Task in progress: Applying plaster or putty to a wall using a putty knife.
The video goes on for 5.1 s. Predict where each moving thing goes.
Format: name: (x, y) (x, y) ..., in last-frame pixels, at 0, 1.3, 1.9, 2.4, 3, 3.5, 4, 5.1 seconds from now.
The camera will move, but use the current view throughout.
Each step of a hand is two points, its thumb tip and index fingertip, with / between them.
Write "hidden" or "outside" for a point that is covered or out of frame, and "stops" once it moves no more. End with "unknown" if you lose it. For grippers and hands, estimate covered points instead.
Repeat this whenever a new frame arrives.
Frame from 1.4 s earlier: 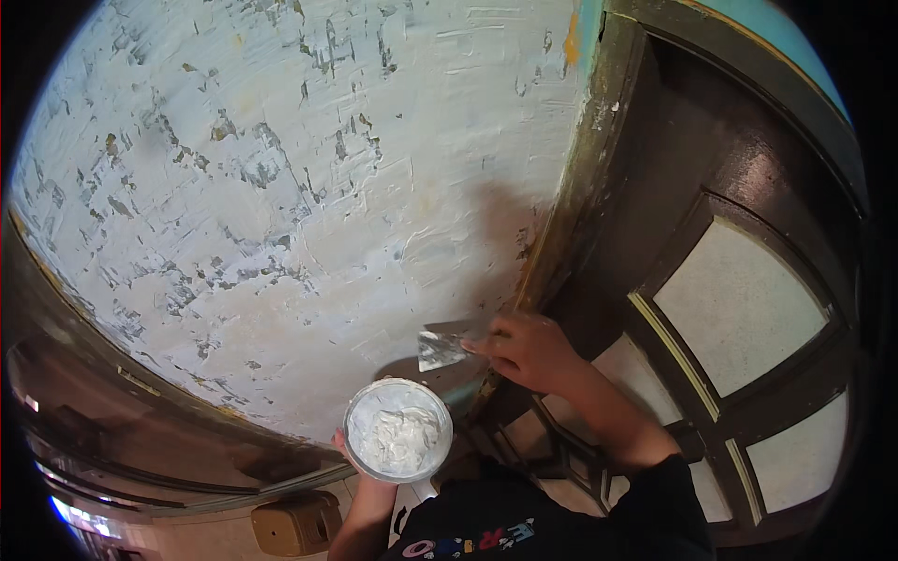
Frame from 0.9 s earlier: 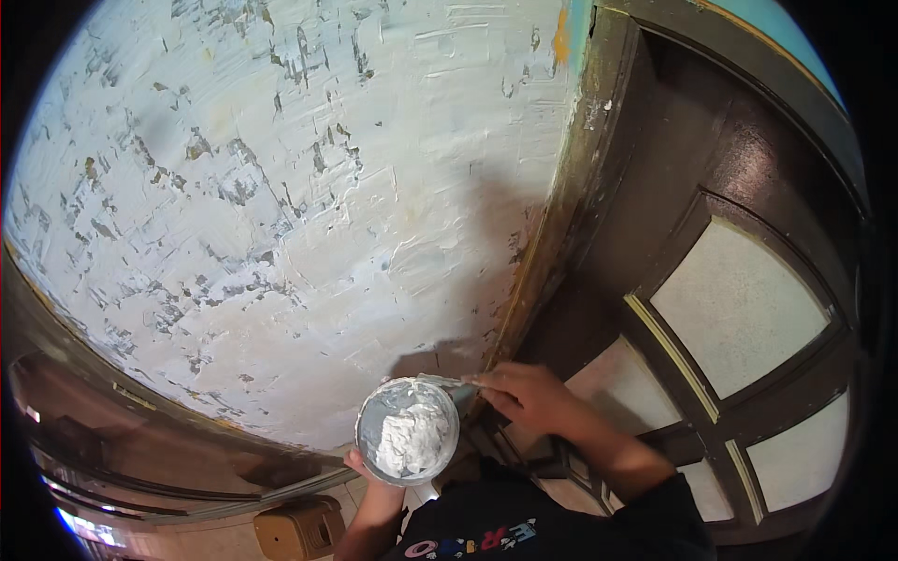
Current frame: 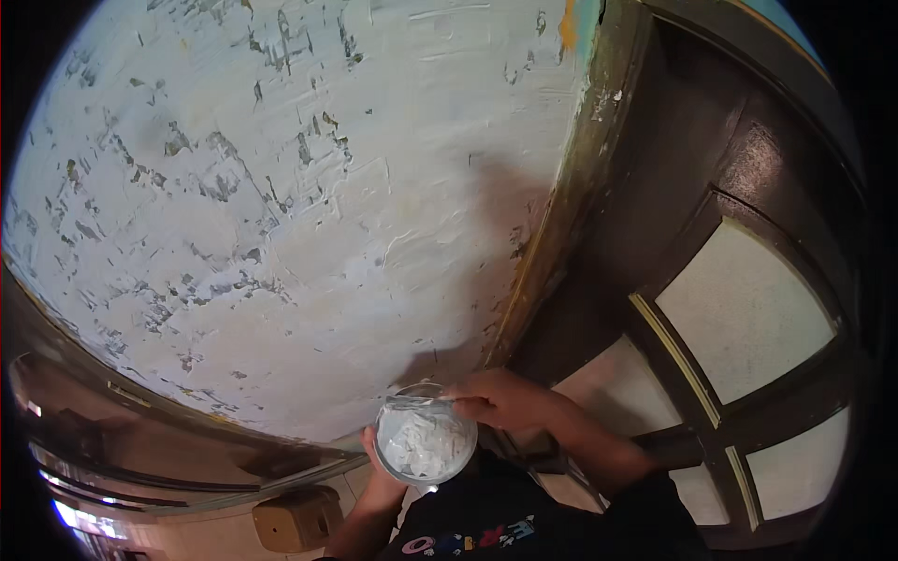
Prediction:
round tub of white putty: (427, 436) (373, 417) (408, 427) (416, 433) (414, 429) (408, 427) (394, 425) (405, 434)
putty knife with yellow handle: (428, 400) (456, 406) (441, 429) (450, 414) (452, 415) (443, 402) (450, 395) (418, 432)
left hand: (361, 423)/(416, 396) (315, 439)/(355, 373) (341, 444)/(382, 390) (350, 438)/(395, 386) (347, 433)/(394, 388) (346, 434)/(389, 388) (337, 435)/(379, 386) (362, 435)/(406, 396)
right hand: (464, 405)/(445, 392) (490, 408)/(466, 400) (465, 441)/(441, 429) (488, 424)/(470, 411) (479, 417)/(483, 414) (478, 409)/(481, 408) (486, 400)/(477, 394) (435, 442)/(420, 428)

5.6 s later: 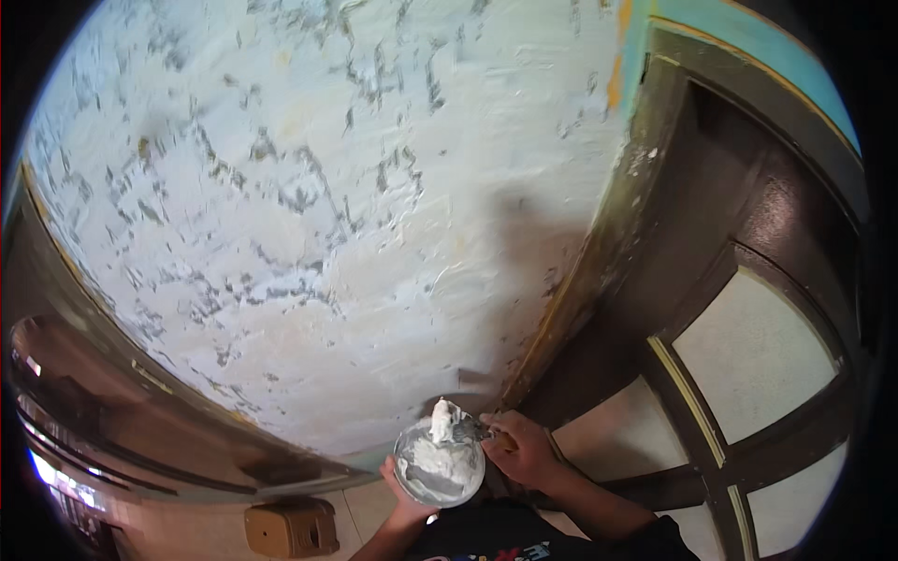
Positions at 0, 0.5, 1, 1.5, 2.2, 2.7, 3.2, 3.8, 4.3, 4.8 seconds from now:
round tub of white putty: (438, 463) (440, 454) (422, 473) (405, 481) (412, 470) stops
putty knife with yellow handle: (473, 429) (481, 414) (452, 316) (607, 43) (464, 224) (437, 227) (424, 140) (404, 200) (395, 204) (396, 211)
left hand: (383, 455)/(428, 432) (384, 448)/(432, 422) (364, 474)/(406, 444) (344, 481)/(391, 450) (360, 465)/(407, 437) (358, 462)/(406, 436) (359, 468)/(393, 436) (351, 456)/(396, 431) (359, 454)/(407, 432) (355, 459)/(404, 432)
right hand: (487, 442)/(482, 421) (500, 434)/(486, 429) (469, 379)/(463, 321) (606, 164)/(604, 51) (472, 272)/(462, 214) (455, 277)/(444, 212) (424, 204)/(424, 126) (408, 256)/(410, 198) (401, 257)/(398, 206) (402, 261)/(401, 211)

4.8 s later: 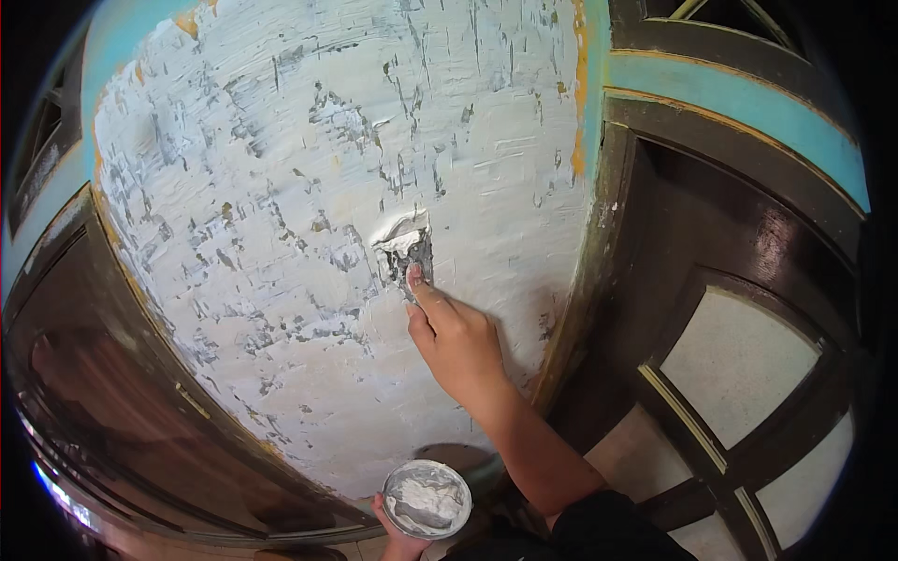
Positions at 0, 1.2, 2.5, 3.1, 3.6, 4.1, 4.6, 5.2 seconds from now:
round tub of white putty: (427, 499) (440, 466) (421, 502) (430, 503) (423, 500) (420, 503) (423, 506) (428, 514)
putty knife with yellow handle: (411, 273) (464, 428) (485, 426) (428, 251) (412, 265) (412, 282) (419, 304) (451, 272)
left hand: (374, 493)/(419, 470) (381, 456)/(440, 424) (360, 501)/(424, 463) (374, 496)/(422, 471) (369, 492)/(415, 468) (367, 493)/(413, 470) (370, 496)/(415, 474) (374, 507)/(419, 482)
right hand: (417, 313)/(415, 274) (491, 442)/(466, 429) (496, 430)/(500, 439) (452, 307)/(427, 250) (430, 313)/(411, 262) (425, 325)/(410, 275) (422, 343)/(411, 301) (456, 324)/(452, 266)

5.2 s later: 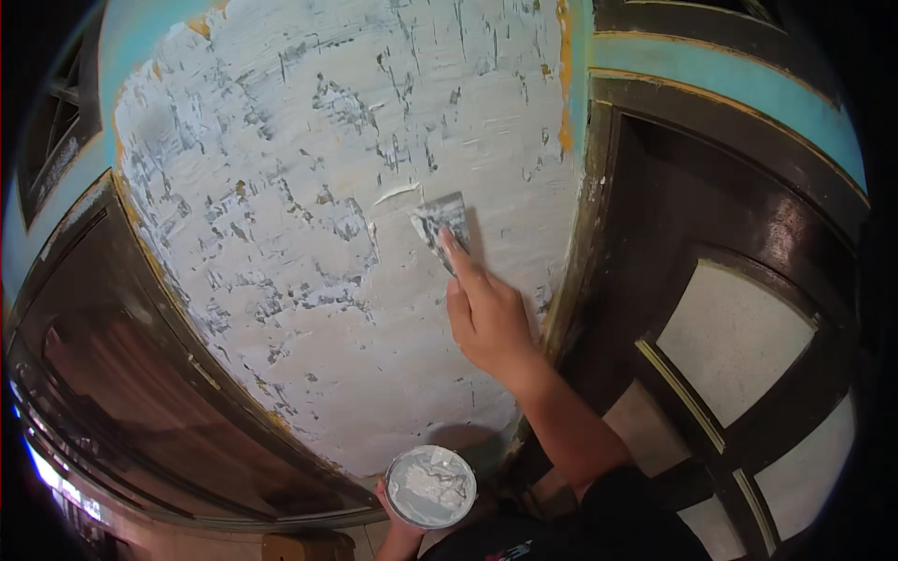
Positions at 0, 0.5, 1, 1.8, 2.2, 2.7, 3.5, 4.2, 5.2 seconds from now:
round tub of white putty: (431, 487) (430, 481) (428, 481) (427, 486) (428, 482) (433, 478) (428, 477) (432, 477) (436, 448)
putty knife with yellow handle: (448, 241) (432, 242) (436, 268) (456, 258) (469, 318) (402, 242) (431, 245) (430, 285) (459, 414)
left hand: (377, 479)/(423, 455) (379, 471)/(421, 450) (376, 469)/(422, 449) (373, 478)/(421, 455) (376, 471)/(423, 452) (379, 468)/(425, 448) (378, 467)/(423, 447) (383, 464)/(427, 448) (374, 440)/(422, 412)
right hand: (453, 290)/(448, 235) (442, 277)/(431, 235) (445, 304)/(435, 264) (454, 293)/(455, 251) (468, 352)/(466, 314) (413, 292)/(402, 242) (435, 291)/(424, 242) (442, 327)/(428, 281) (479, 427)/(456, 412)

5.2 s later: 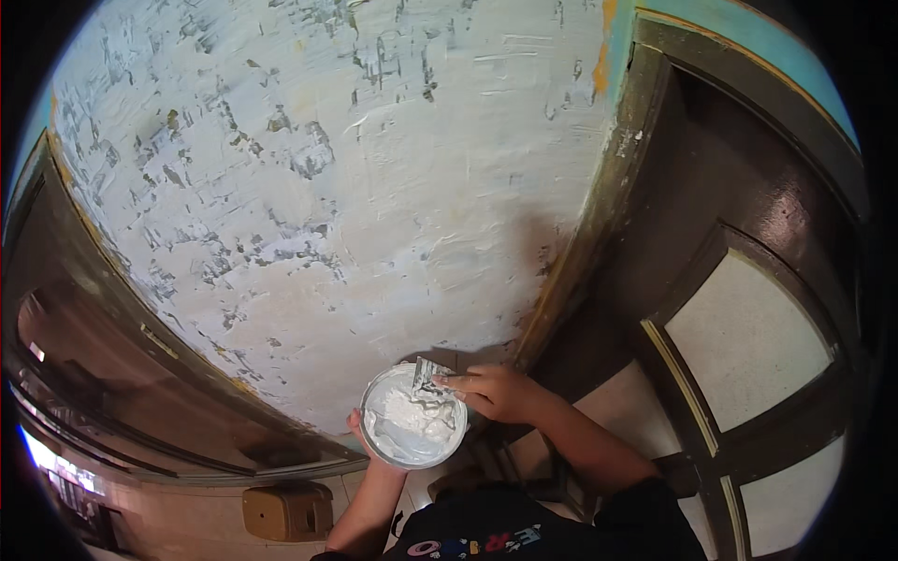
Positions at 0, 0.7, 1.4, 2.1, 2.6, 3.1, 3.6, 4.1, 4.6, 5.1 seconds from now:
round tub of white putty: (414, 417) (397, 443) (392, 454) (394, 452) (390, 453) (393, 451) (390, 454) stops
putty knife with yellow handle: (441, 381) (453, 351) (405, 180) (423, 277) (424, 201) (422, 245) (412, 269) (441, 313) (460, 334) (467, 317)
left hand: (347, 407)/(400, 375) (334, 438)/(397, 401) (329, 449)/(388, 417) (335, 446)/(386, 420) (335, 446)/(382, 418) (336, 442)/(386, 415) (335, 447)/(386, 421) (336, 446)/(383, 422) (329, 446)/(378, 420) unknown
right hand: (463, 397)/(438, 380) (471, 376)/(449, 347) (414, 231)/(404, 177) (429, 309)/(422, 271) (432, 249)/(423, 198) (428, 286)/(418, 239) (423, 308)/(410, 269) (453, 349)/(441, 309) (473, 362)/(475, 329) (479, 339)/(464, 350)

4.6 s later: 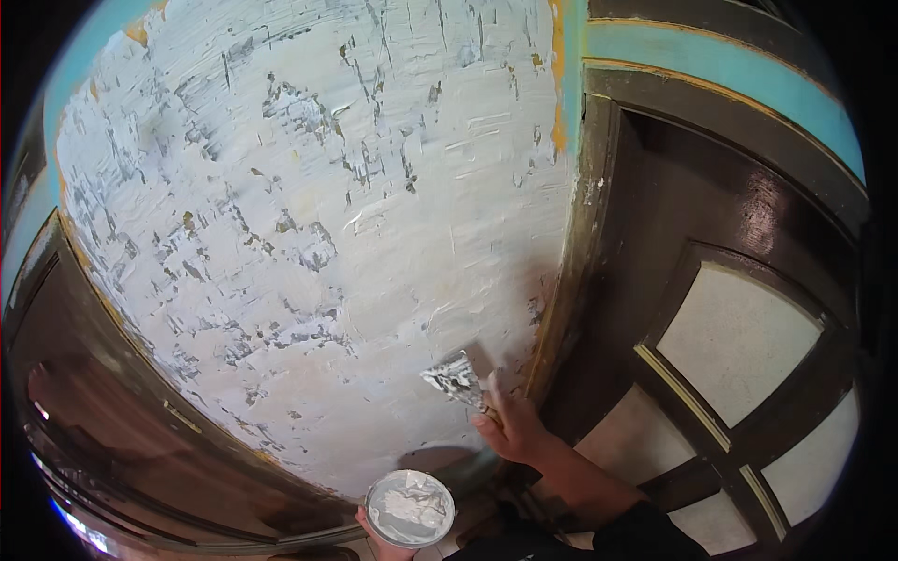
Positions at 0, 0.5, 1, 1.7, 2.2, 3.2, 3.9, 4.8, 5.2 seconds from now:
putty knife with yellow handle: (464, 388) (469, 372) (437, 351) (431, 335) (437, 349) (452, 366) (439, 356) (486, 367) (460, 385)
right hand: (480, 413)/(478, 383) (483, 391)/(471, 402) (457, 375)/(440, 374) (442, 362)/(440, 379) (443, 371)/(439, 390) (457, 392)/(455, 398) (453, 383)/(452, 393) (490, 389)/(486, 401) (475, 405)/(469, 407)

